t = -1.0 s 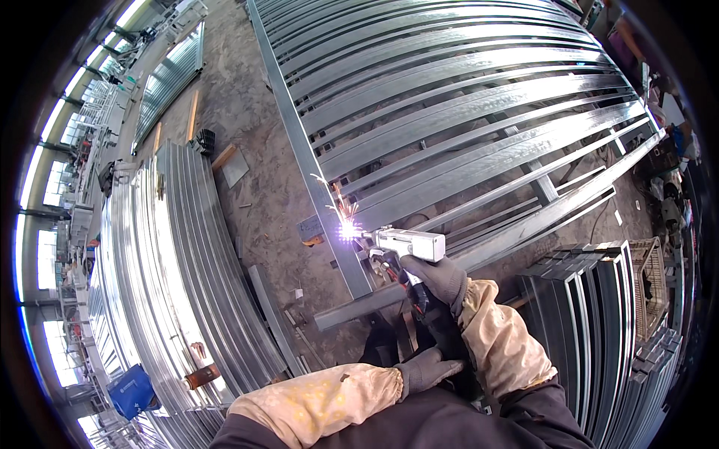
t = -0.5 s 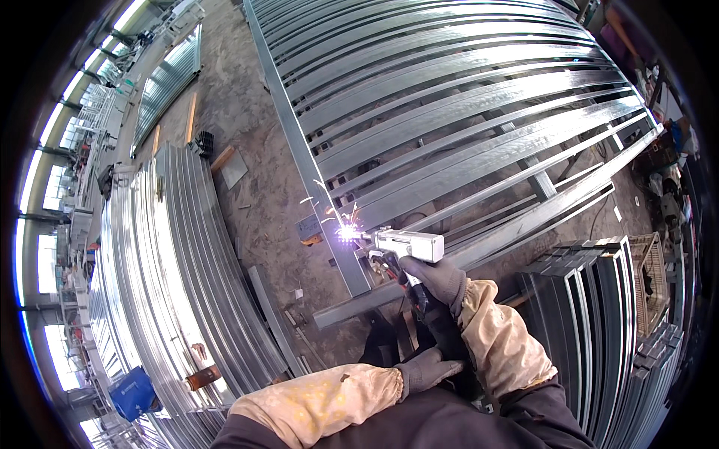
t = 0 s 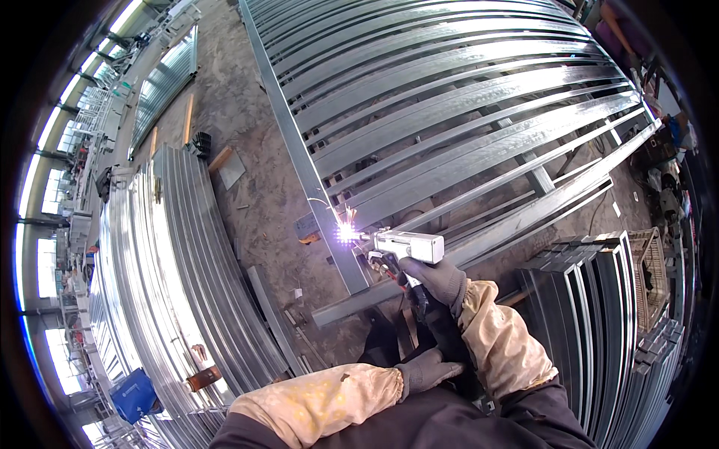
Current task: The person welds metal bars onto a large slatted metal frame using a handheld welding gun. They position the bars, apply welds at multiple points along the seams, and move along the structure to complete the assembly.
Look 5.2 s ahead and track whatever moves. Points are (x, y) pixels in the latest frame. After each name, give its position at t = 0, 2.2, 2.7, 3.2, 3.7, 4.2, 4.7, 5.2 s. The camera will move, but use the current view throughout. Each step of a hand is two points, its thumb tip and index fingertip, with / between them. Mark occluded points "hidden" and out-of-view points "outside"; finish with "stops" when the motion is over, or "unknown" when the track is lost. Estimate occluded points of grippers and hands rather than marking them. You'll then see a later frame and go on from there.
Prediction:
silver handheld welding gun: (408, 247) hidden hidden (373, 215) (387, 219) (383, 213) stops
green sleeved welding hose: (466, 377) (327, 383) (219, 283) (230, 238) (242, 223) (241, 203) (240, 201) (241, 195)
left hand: (461, 367)/(459, 368) (264, 287)/(279, 274) (239, 226)/(255, 220) (238, 212)/(261, 211) (253, 195)/(277, 202) (255, 177)/(278, 187) (255, 173)/(276, 182) (254, 171)/(276, 177)

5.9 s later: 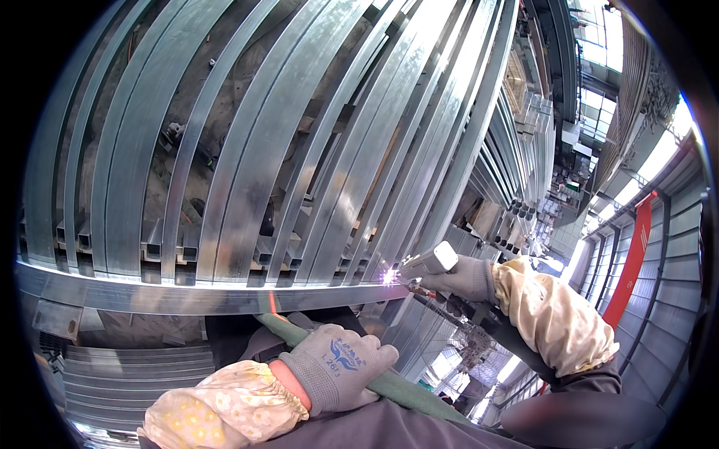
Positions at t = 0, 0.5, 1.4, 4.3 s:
green sleeved welding hose: (415, 396) (415, 397) (407, 408) hidden

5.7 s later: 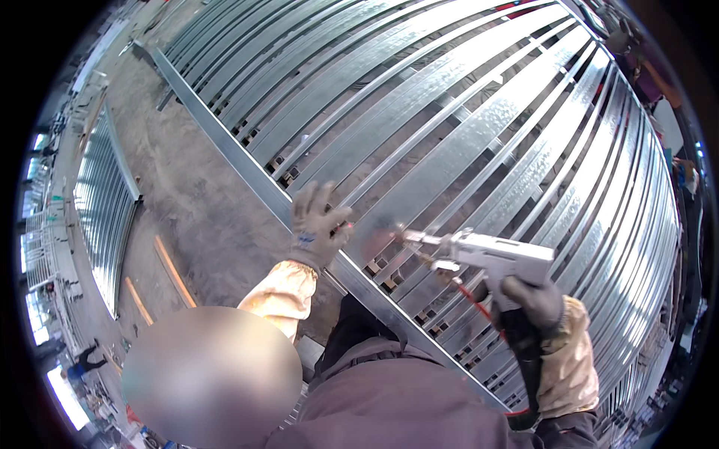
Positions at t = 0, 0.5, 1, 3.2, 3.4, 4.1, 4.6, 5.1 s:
silver handheld welding gun: (499, 257) (433, 239) (421, 241) (419, 248) (419, 248) (422, 253) (426, 255) (429, 260)
green sleeved welding hose: (528, 410) (509, 349) (492, 336) (488, 334) (488, 333) (492, 337) stops
left hand: (349, 229)/(342, 211) (282, 204)/(258, 207) stops
right hand: (503, 282)/(491, 260) (435, 256)/(420, 246) (424, 255)/(411, 253) (421, 269)/(406, 254) (421, 270)/(408, 259) (424, 273)/(410, 257) (427, 277)/(419, 276) (429, 282)/(417, 267)

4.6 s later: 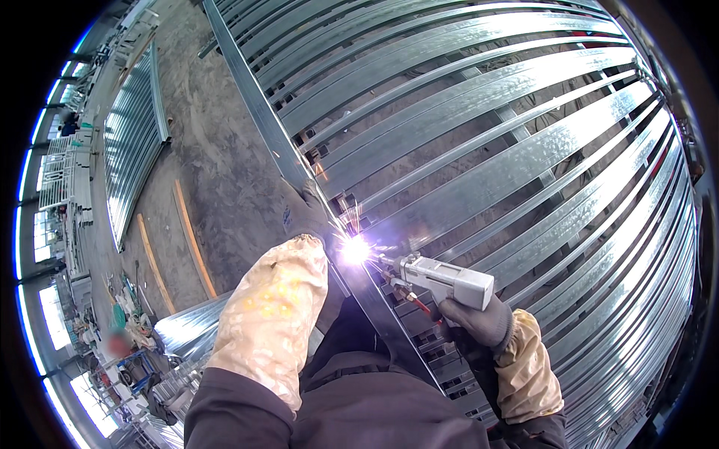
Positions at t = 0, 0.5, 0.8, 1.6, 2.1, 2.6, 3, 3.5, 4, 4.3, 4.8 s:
silver handheld welding gun: (446, 281) (448, 287) (450, 290) (456, 299) (457, 302) (463, 307) (454, 276) (444, 265) (442, 266) stops
right hand: (440, 306)/(432, 300) (441, 312)/(433, 289) (444, 314)/(436, 294) (451, 324)/(440, 297) (452, 328)/(443, 302) (455, 332)/(447, 305) (448, 300)/(437, 284) (437, 290)/(429, 277) (434, 293)/(431, 294) stops

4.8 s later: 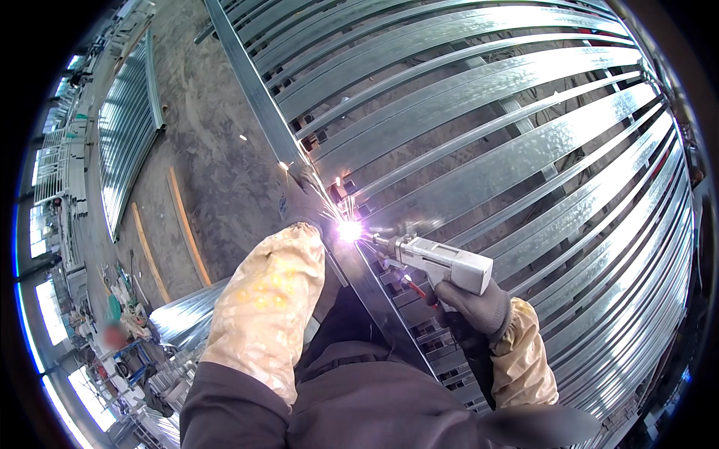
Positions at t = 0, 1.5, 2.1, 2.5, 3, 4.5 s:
silver handheld welding gun: (445, 263) (449, 277) stops
left hand: (302, 169)/(288, 167) (301, 167)/(289, 163) (304, 167)/(282, 165) (303, 163)/(281, 160) (302, 162)/(281, 159) (299, 155)/(273, 154)
right hand: (437, 289)/(430, 288) (446, 302)/(434, 284) (444, 306)/(435, 283) (444, 306)/(435, 282) (448, 306)/(436, 282) (442, 304)/(437, 279)

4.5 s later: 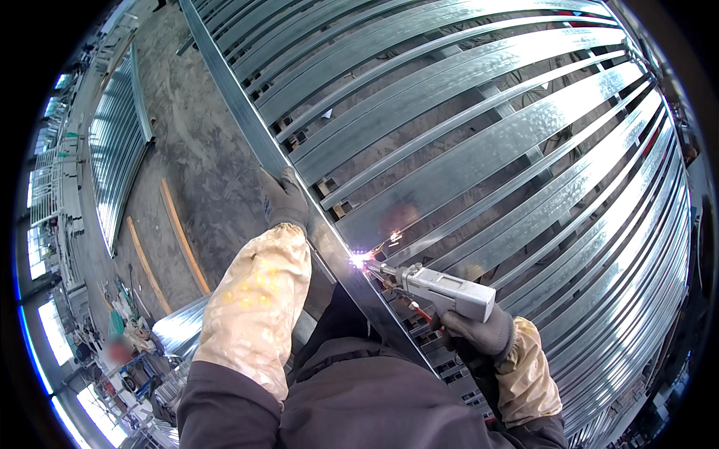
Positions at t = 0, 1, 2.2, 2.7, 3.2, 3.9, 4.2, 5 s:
silver handheld welding gun: (449, 292) (445, 274) (442, 276) (444, 277) (450, 278) (449, 281) stops
left hand: (284, 168)/(257, 168) (289, 182)/(263, 179) (290, 180)/(264, 176) (292, 180)/(266, 177) (291, 179)/(266, 177) (288, 179)/(267, 177) (289, 179)/(264, 176) (286, 182)/(272, 177)
right hand: (442, 318)/(435, 290) (439, 300)/(427, 282) (434, 305)/(427, 298) (435, 304)/(427, 289) (443, 305)/(432, 284) (445, 306)/(433, 289) stops

